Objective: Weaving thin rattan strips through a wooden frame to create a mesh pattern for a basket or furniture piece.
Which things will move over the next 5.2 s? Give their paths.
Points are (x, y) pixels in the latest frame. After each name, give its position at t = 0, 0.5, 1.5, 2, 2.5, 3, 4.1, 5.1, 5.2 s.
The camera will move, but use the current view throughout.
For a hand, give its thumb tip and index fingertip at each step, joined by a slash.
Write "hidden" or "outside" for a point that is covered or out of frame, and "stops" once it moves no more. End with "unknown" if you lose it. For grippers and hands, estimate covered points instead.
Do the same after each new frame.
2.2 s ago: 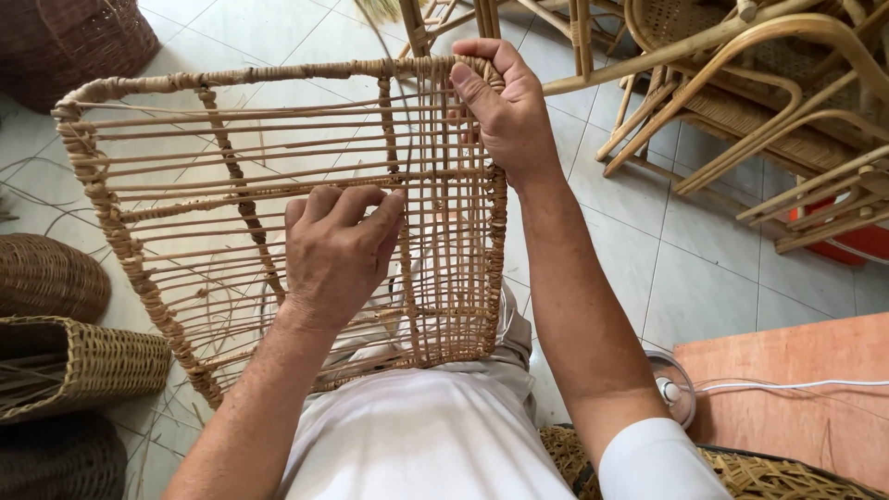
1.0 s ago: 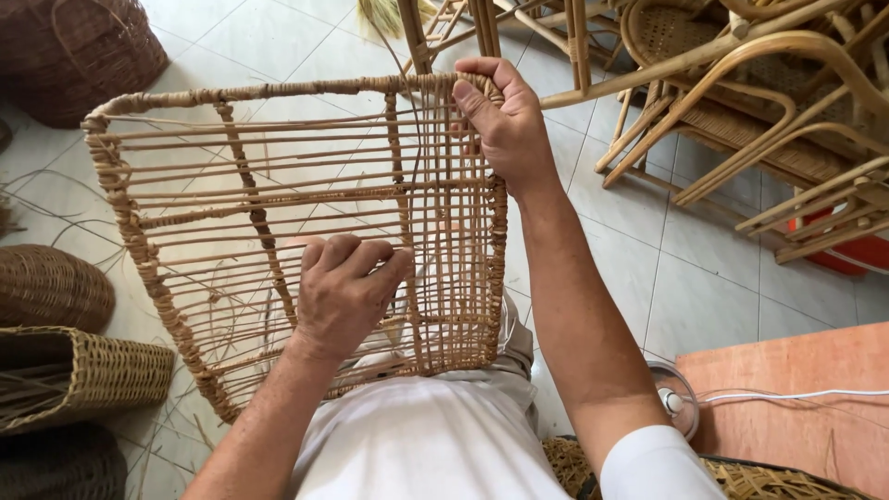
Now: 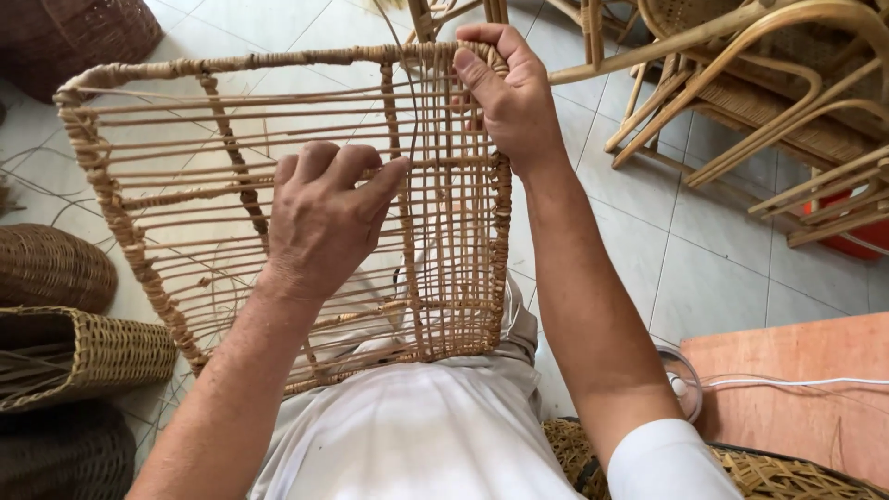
rectangular woven rattan frame: (313, 208) (320, 217) (329, 238) (326, 240) (330, 247) (317, 224) (324, 233) stops
thin rattan weaving strip: (414, 132) (410, 154) (398, 171) (397, 173) (399, 177) (405, 165) (408, 161) stops
left hand: (387, 171)/(397, 161) (392, 239)/(398, 204) (385, 251)/(388, 228) (385, 259)/(386, 242) (388, 262)/(388, 249) (400, 220)/(405, 190) (398, 181)/(388, 183) (388, 175)/(387, 166) (387, 173)/(389, 154)
right hand: (459, 55)/(455, 35) (460, 74)/(448, 92) (432, 123)/(427, 129) (426, 124)/(424, 133) (431, 119)/(427, 128) (438, 97)/(433, 96) (439, 103)/(436, 91) stops

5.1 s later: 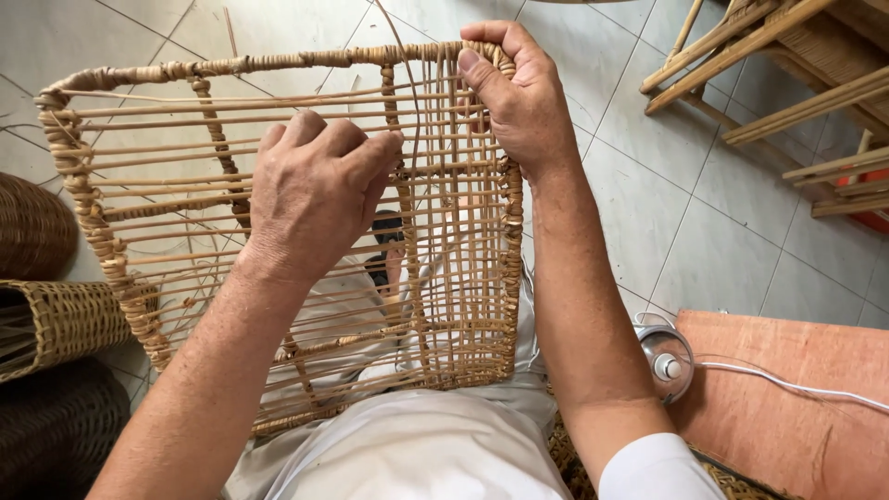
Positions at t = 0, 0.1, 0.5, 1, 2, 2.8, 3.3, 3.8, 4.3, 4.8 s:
rectangular woven rattan frame: (308, 229) (307, 229) (309, 230) (311, 223) (312, 218) (308, 219) (324, 226) (327, 228) (303, 234) (276, 252)
thin rattan weaving strip: (417, 132) (417, 131) (416, 128) (423, 125) (419, 122) (407, 95) (397, 104) (401, 119) (435, 153) (403, 127)
left hand: (391, 152)/(391, 140) (390, 149)/(394, 125) (389, 152)/(393, 128) (406, 141)/(412, 122) (405, 152)/(418, 119) (378, 113)/(402, 88) (385, 124)/(391, 97) (396, 125)/(391, 126) (431, 176)/(411, 176) (387, 122)/(372, 127)
right hand: (466, 58)/(463, 35) (467, 58)/(464, 36) (465, 60)/(462, 38) (474, 61)/(472, 34) (475, 62)/(474, 31) (493, 153)/(473, 90) (471, 173)/(451, 122) (475, 182)/(456, 129) (522, 269)/(512, 169) (513, 288)/(501, 160)

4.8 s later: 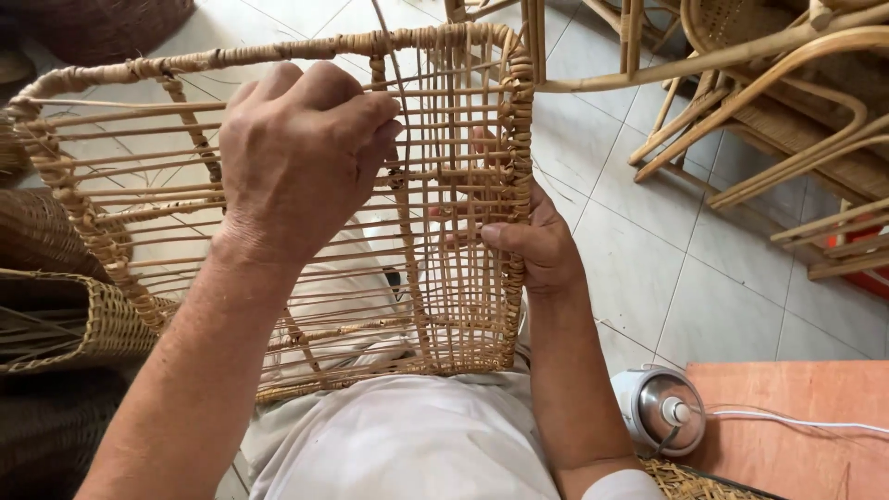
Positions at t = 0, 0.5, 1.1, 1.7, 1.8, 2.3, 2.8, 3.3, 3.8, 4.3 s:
rectangular woven rattan frame: (308, 206) (305, 207) (307, 211) (295, 217) (301, 214) (321, 248) (327, 246) (325, 248) (323, 240) (320, 237)
thin rattan weaving strip: (404, 111) (406, 111) (402, 112) (408, 107) (413, 104) (412, 141) (418, 145) (411, 148) (414, 152) (418, 152)
left hand: (394, 108)/(383, 110) (392, 84)/(376, 94) (398, 112)/(377, 111) (378, 121)/(385, 102) (386, 119)/(392, 99) (356, 142)/(361, 137) (356, 160)/(370, 139) (366, 163)/(374, 153) (373, 149)/(372, 152) (383, 163)/(380, 159)
right hand: (490, 244)/(479, 147) (493, 238)/(477, 164) (486, 239)/(474, 151) (497, 91)/(488, 21) (465, 47)/outside (436, 95)/(425, 86) (415, 140)/(423, 96) (415, 140)/(418, 103) (442, 126)/(426, 101) (463, 119)/(435, 104)

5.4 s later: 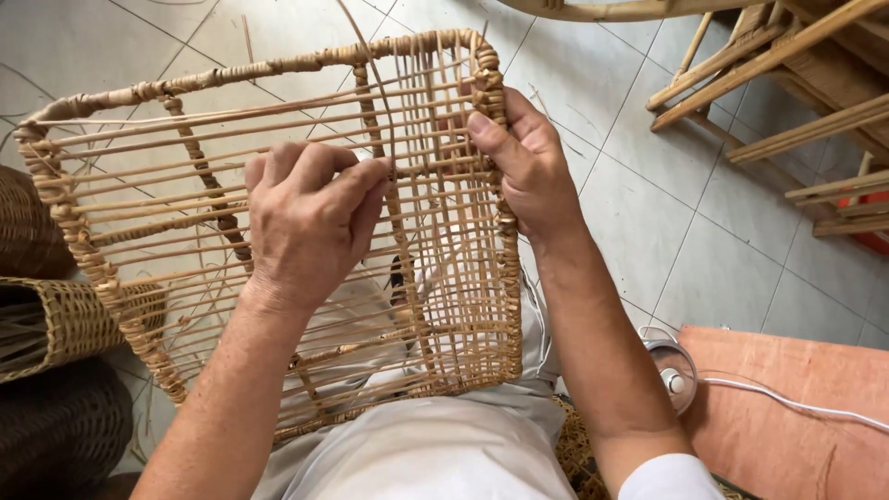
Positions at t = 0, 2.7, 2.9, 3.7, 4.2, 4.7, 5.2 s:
rectangular woven rattan frame: (294, 233) (295, 231) (283, 237) (315, 238) (304, 224) (306, 228) (305, 233)
thin rattan weaving strip: (392, 146) hidden hidden (422, 124) (415, 131) stops
right hand: (474, 125)/(462, 107) (497, 316)/(460, 302) (515, 278)/(496, 242) (460, 79)/(431, 61) (428, 150)/(440, 76) (411, 132)/(448, 85) (430, 126)/(448, 89)

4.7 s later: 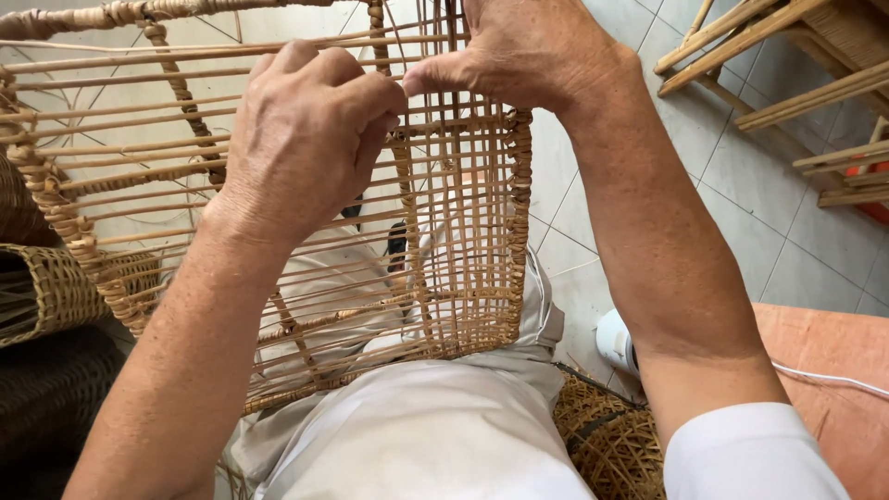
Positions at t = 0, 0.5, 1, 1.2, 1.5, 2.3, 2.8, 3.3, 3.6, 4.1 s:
rectangular woven rattan frame: (299, 187) (298, 191) (311, 202) (309, 204) stops
thin rattan weaving strip: (406, 83) (410, 89) (387, 104) (346, 130) (364, 139) (384, 121) (313, 109) (422, 86) (405, 76) (382, 65)
left hand: (387, 104)/(381, 102) (393, 110)/(404, 61) (351, 71)/(355, 66) (289, 117)/(285, 103) (296, 138)/(316, 127) (311, 108)/(309, 101) (310, 148)/(315, 86) (421, 17)/(411, 15) outside (347, 55)/(346, 37)
right hand: (409, 85)/(448, 35) (428, 78)/(448, 37) (436, 122)/outside (431, 125)/outside (425, 128)/outside (422, 130)/outside (457, 79)/outside (482, 66)/outside (412, 109)/outside (415, 121)/outside

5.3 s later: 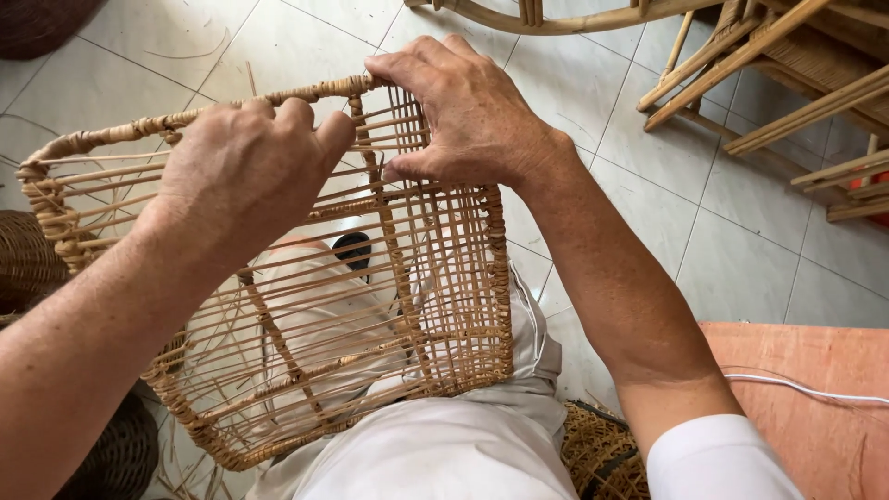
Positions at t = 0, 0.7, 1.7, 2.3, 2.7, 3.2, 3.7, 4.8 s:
thin rattan weaving strip: (347, 169) (366, 132) (335, 160) (353, 168) (357, 168) (363, 169) (375, 166) (381, 111)
left hand: (298, 141)/(303, 122) (335, 124)/(348, 111) (338, 104)/(335, 89) (319, 148)/(317, 153) (300, 166)/(328, 150) (305, 157)/(310, 153) (311, 150)/(328, 127) (360, 43)/(374, 42)
right hand: (386, 183)/(370, 62) (400, 182)/(370, 64) (432, 114)/(383, 67) (436, 107)/(381, 66) (439, 106)/(383, 66) (442, 107)/(384, 68) (440, 108)/(379, 68) (376, 137)/(386, 73)

